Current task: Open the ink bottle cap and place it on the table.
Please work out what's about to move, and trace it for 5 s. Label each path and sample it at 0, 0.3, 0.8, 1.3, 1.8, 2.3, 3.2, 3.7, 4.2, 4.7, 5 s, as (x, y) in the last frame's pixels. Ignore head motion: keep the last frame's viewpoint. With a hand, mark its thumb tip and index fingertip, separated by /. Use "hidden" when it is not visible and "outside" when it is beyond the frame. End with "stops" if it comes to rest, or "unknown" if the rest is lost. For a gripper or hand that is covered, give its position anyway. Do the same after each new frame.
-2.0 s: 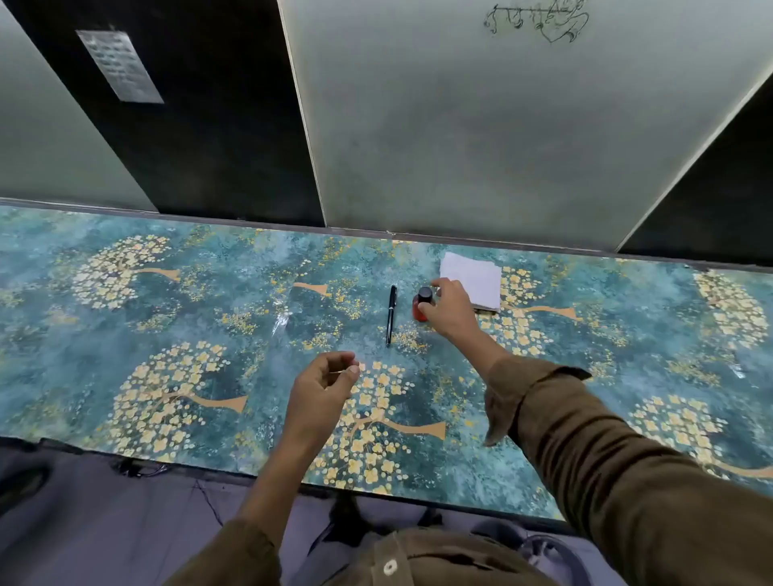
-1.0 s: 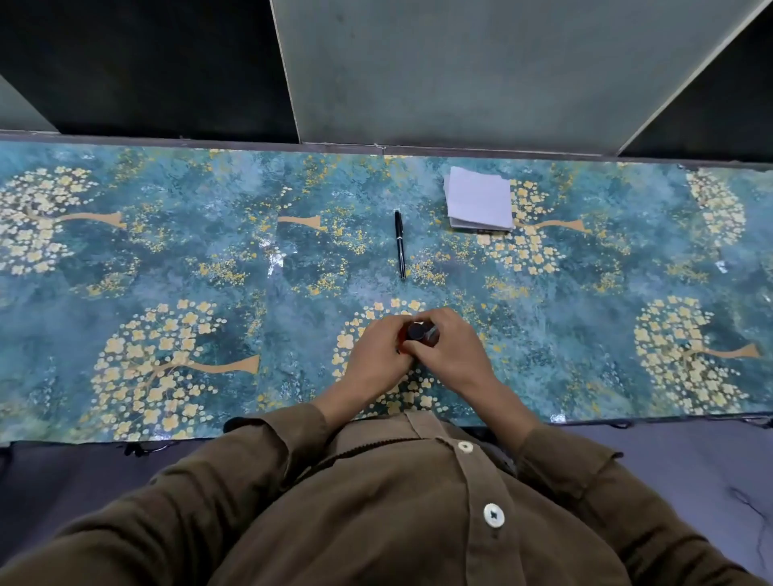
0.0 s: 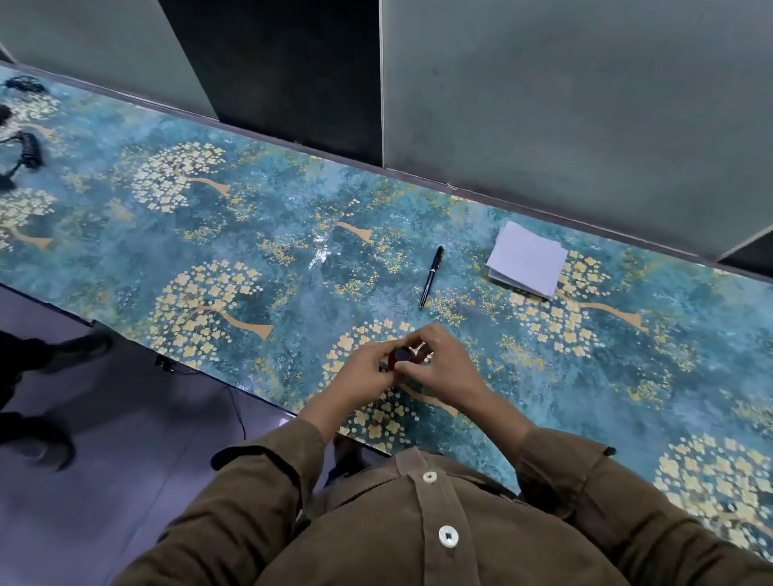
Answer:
small red ink bottle: (396, 361) (398, 362) (400, 361) (395, 359) (391, 357) (392, 358) (391, 359) (392, 355) (366, 334) (369, 340) (369, 340)
round black bottle cap: (403, 355) (405, 357) (404, 355) (402, 355) (397, 353) (399, 355) (399, 353) (432, 350) (399, 341) stops
left hand: (403, 374)/(416, 346) (403, 377)/(410, 346) (397, 376)/(409, 350) (401, 374)/(411, 350) (402, 374)/(411, 350) (399, 375)/(409, 347) (401, 372)/(410, 348) (409, 374)/(406, 342) (390, 351)/(383, 324) (363, 340)/(357, 311) (350, 324)/(343, 296)
right hand: (398, 363)/(404, 349) (392, 367)/(406, 348) (399, 366)/(409, 351) (400, 363)/(406, 347) (400, 366)/(401, 343) (397, 365)/(403, 341) (395, 361)/(407, 343) (439, 345)/(428, 338) (402, 349)/(405, 348) (421, 305)/(432, 303) (416, 291)/(429, 295)

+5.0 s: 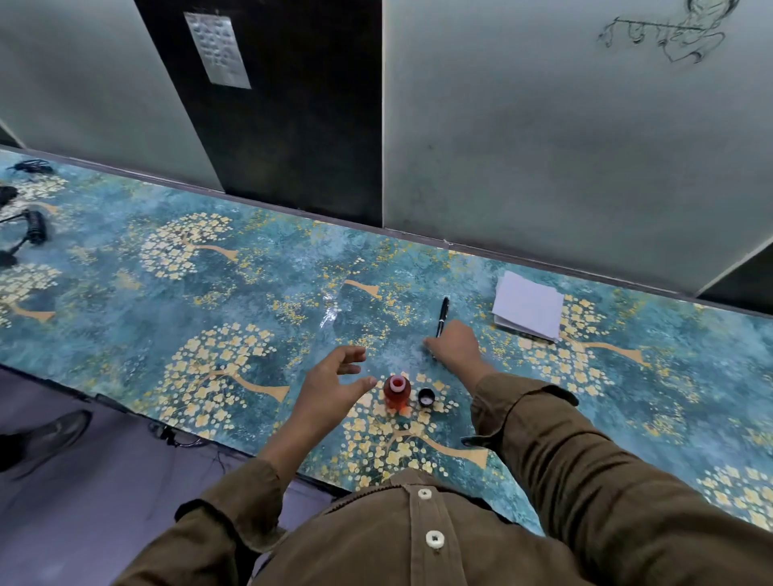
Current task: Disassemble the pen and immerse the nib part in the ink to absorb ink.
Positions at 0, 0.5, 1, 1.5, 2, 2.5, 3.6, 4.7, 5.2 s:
black pen cap: (444, 309) (449, 309) (457, 297) (475, 333) (464, 338) (471, 336) (469, 360) hidden hidden
black pen barrel: (438, 331) (448, 344) (445, 366) (460, 351) hidden hidden (410, 373) hidden hidden
pen nib section: hidden hidden hidden hidden hidden hidden (419, 354) (443, 360) (476, 358)
left hand: (374, 379)/(365, 351) (384, 352)/(381, 334) (461, 310)/(466, 327) (458, 345)/(463, 373) (455, 348)/(447, 380) (452, 350)/(458, 375) (412, 363)/(420, 383) (437, 384)/(437, 384) (463, 383)/(451, 378)
right hand: (429, 341)/(443, 345) (441, 350)/(449, 360) (456, 359)/(462, 362) (473, 337)/(461, 341) (463, 342)/(452, 345) (473, 337)/(461, 338) (467, 358)/(462, 361) (433, 369)/(437, 378) (463, 365)/(462, 377)

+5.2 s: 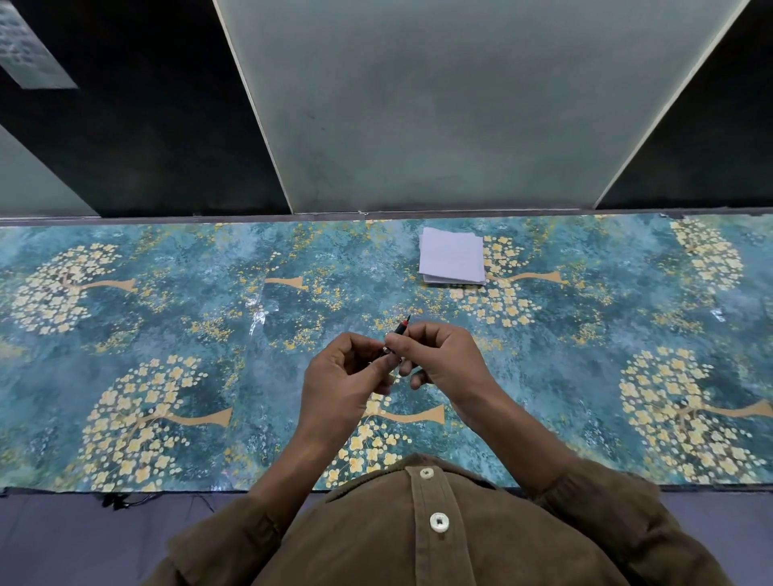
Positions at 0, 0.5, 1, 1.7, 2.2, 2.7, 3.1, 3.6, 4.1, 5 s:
pen nib section: (401, 327) (393, 313) (375, 291) (384, 288) (383, 290) (383, 292) (382, 290) (386, 292) (388, 297) (404, 351)
left hand: (394, 356)/(382, 354) (388, 347)/(385, 343) (381, 334)/(377, 330) (388, 337)/(384, 334) (389, 338)/(383, 332) (389, 337)/(383, 333) (389, 336)/(382, 331) (390, 336)/(384, 332) (390, 340)/(384, 333) (364, 362)/(369, 363)
right hand: (390, 339)/(393, 350) (384, 332)/(389, 338) (381, 323)/(380, 326) (385, 321)/(390, 323) (386, 321)/(391, 324) (388, 319)/(392, 323) (389, 318)/(391, 320) (389, 319)/(391, 323) (387, 323)/(392, 326) (412, 341)/(407, 343)

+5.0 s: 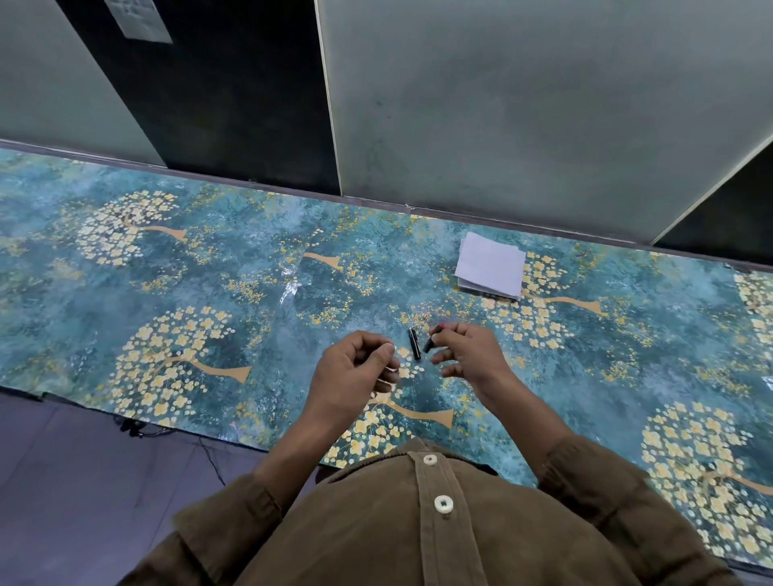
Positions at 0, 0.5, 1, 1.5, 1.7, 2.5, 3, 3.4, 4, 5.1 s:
black pen barrel: hidden (381, 392) (400, 378) (440, 360) (437, 360) (428, 339) (430, 334) (463, 339) (438, 375) (446, 368)
pen nib section: (431, 342) (431, 356) (476, 356) stops
red-tinted pen ink converter: hidden hidden hidden hidden hidden (400, 353) (401, 351) (405, 355) (386, 360) (353, 366)
left hand: (386, 348)/(391, 350) (373, 355)/(372, 356) (383, 355)/(384, 355) (408, 376)/(409, 371) (409, 377)/(417, 371) (399, 358)/(408, 352) (400, 354)/(406, 347) (401, 362)/(406, 356) (382, 362)/(384, 358) (347, 372)/(352, 367)
right hand: (435, 338)/(431, 340) (429, 359)/(439, 348) (403, 384)/(398, 390) (437, 358)/(433, 358) (430, 359)/(428, 357) (426, 339)/(421, 337) (431, 332)/(426, 331) (461, 331)/(459, 338) (429, 363)/(445, 356) (355, 373)/(354, 369)

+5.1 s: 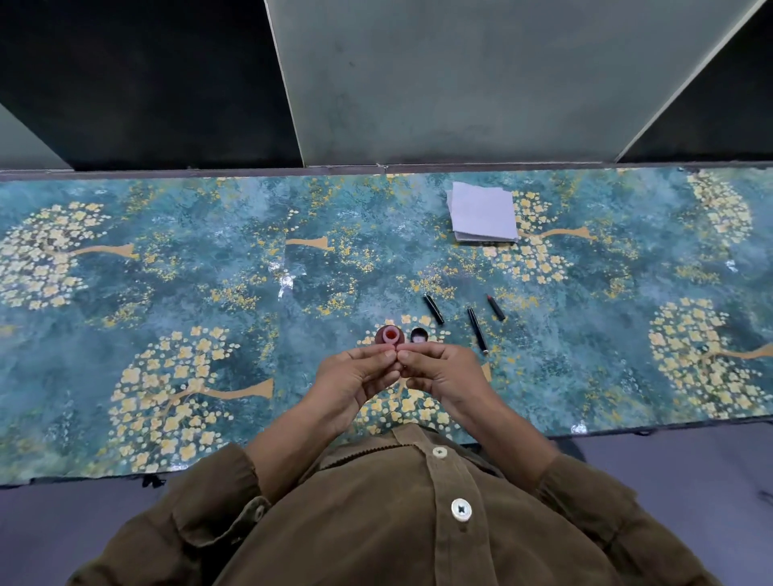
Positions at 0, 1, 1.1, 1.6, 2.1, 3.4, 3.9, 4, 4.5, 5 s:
red-tinted pen ink converter: (396, 350) (384, 323) stops
left hand: (393, 359)/(396, 353) (389, 332)/(397, 329) stops
right hand: (400, 357)/(397, 353) (388, 324)/(384, 317) (388, 327)/(384, 318) (388, 325)/(393, 324) (386, 325)/(386, 319) (387, 326)/(384, 320) (386, 327)/(387, 317) (389, 328)/(388, 324) (387, 328)/(386, 319) (389, 323)/(400, 329)

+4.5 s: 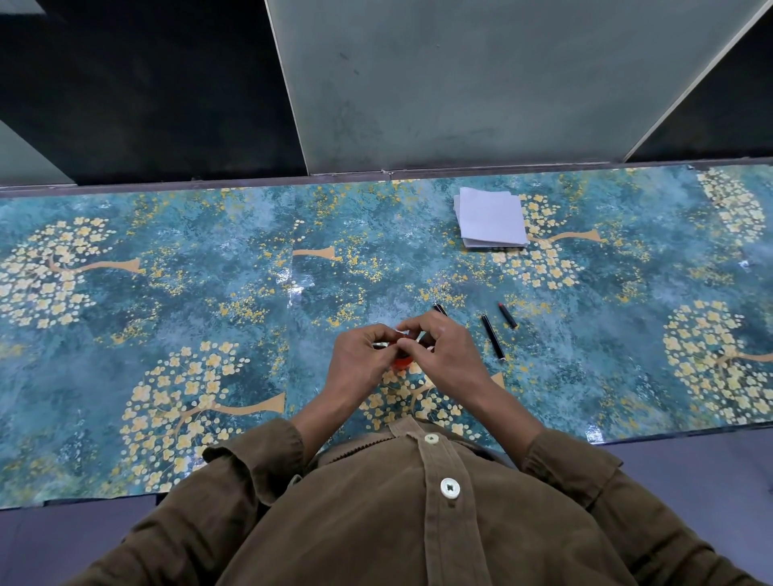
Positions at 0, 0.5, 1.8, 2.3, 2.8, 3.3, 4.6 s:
right hand: (400, 341)/(399, 332) (402, 337)/(413, 342) (400, 340)/(405, 335) stops

